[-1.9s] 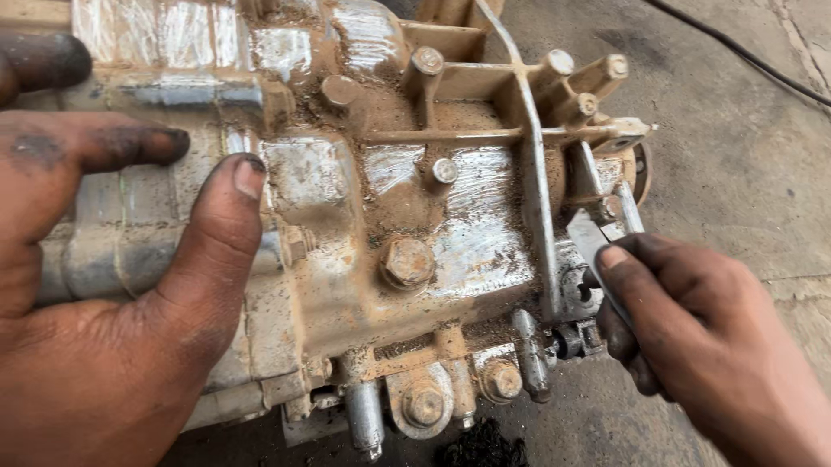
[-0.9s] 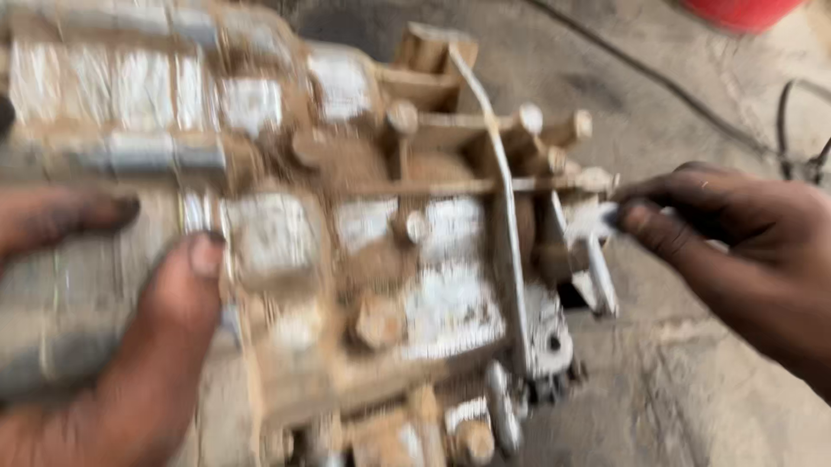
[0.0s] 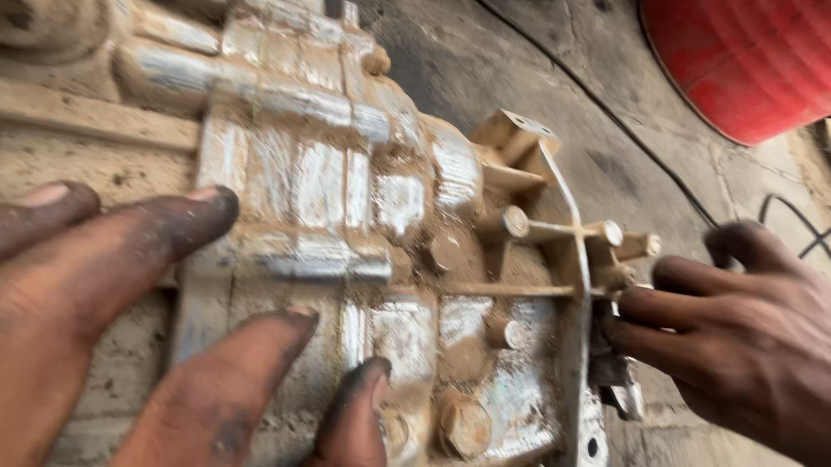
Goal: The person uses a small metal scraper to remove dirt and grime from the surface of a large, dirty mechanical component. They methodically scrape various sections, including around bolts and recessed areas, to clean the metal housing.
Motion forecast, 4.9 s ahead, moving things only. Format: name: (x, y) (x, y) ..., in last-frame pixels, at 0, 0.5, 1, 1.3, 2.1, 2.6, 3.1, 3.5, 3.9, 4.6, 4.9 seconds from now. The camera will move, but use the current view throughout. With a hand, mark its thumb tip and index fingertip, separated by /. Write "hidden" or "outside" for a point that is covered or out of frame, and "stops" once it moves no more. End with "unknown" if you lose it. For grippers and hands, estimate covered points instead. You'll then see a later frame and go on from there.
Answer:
small flat metal scraper: (623, 328) (595, 316) (610, 321) hidden hidden hidden hidden (670, 388) (665, 404) (673, 404) (671, 407)
left hand: (350, 381)/(301, 317) (350, 387)/(277, 339) (360, 396)/(273, 330) (365, 426)/(265, 359) (360, 432)/(249, 367) (364, 457)/(246, 379) (366, 453)/(249, 364) (349, 421)/(249, 364) (341, 406)/(278, 358) (321, 367)/(264, 326) (335, 355)/(273, 318)
right hand: (672, 362)/(630, 348) (659, 365)/(612, 343) (675, 349)/(618, 316) (649, 347)/(620, 359) (676, 363)/(647, 358) (673, 359)/(624, 360) (652, 363)/(636, 368) (688, 407)/(675, 371) (669, 414)/(675, 381) (676, 406)/(682, 377) (672, 399)/(672, 371)

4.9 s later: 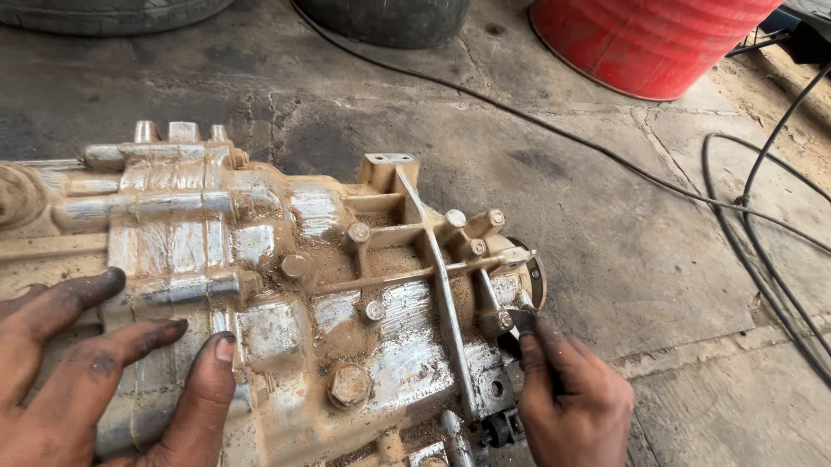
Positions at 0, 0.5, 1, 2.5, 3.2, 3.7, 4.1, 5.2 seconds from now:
small flat metal scraper: (531, 331) (530, 324) (537, 313) (536, 330) (538, 342) (531, 337) (532, 334) (524, 321)
right hand: (527, 324)/(528, 302) (531, 334)/(542, 313) (539, 332)/(536, 314) (531, 340)/(537, 317) (541, 340)/(544, 320) (528, 344)/(531, 322) (525, 345)/(529, 321) (519, 331)/(528, 312)

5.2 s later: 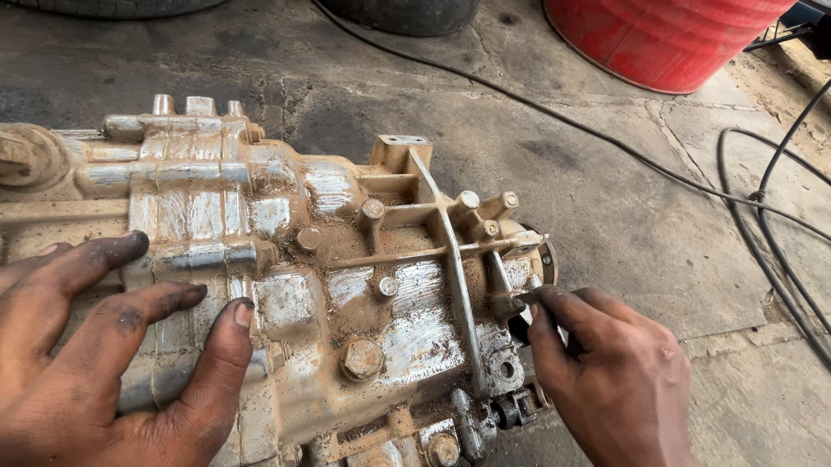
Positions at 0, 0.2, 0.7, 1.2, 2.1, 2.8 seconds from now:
right hand: (534, 315)/(544, 297) (536, 318)/(545, 299) (535, 317)/(543, 298) (539, 316)/(546, 297) (536, 322)/(540, 300) (550, 327)/(550, 314)

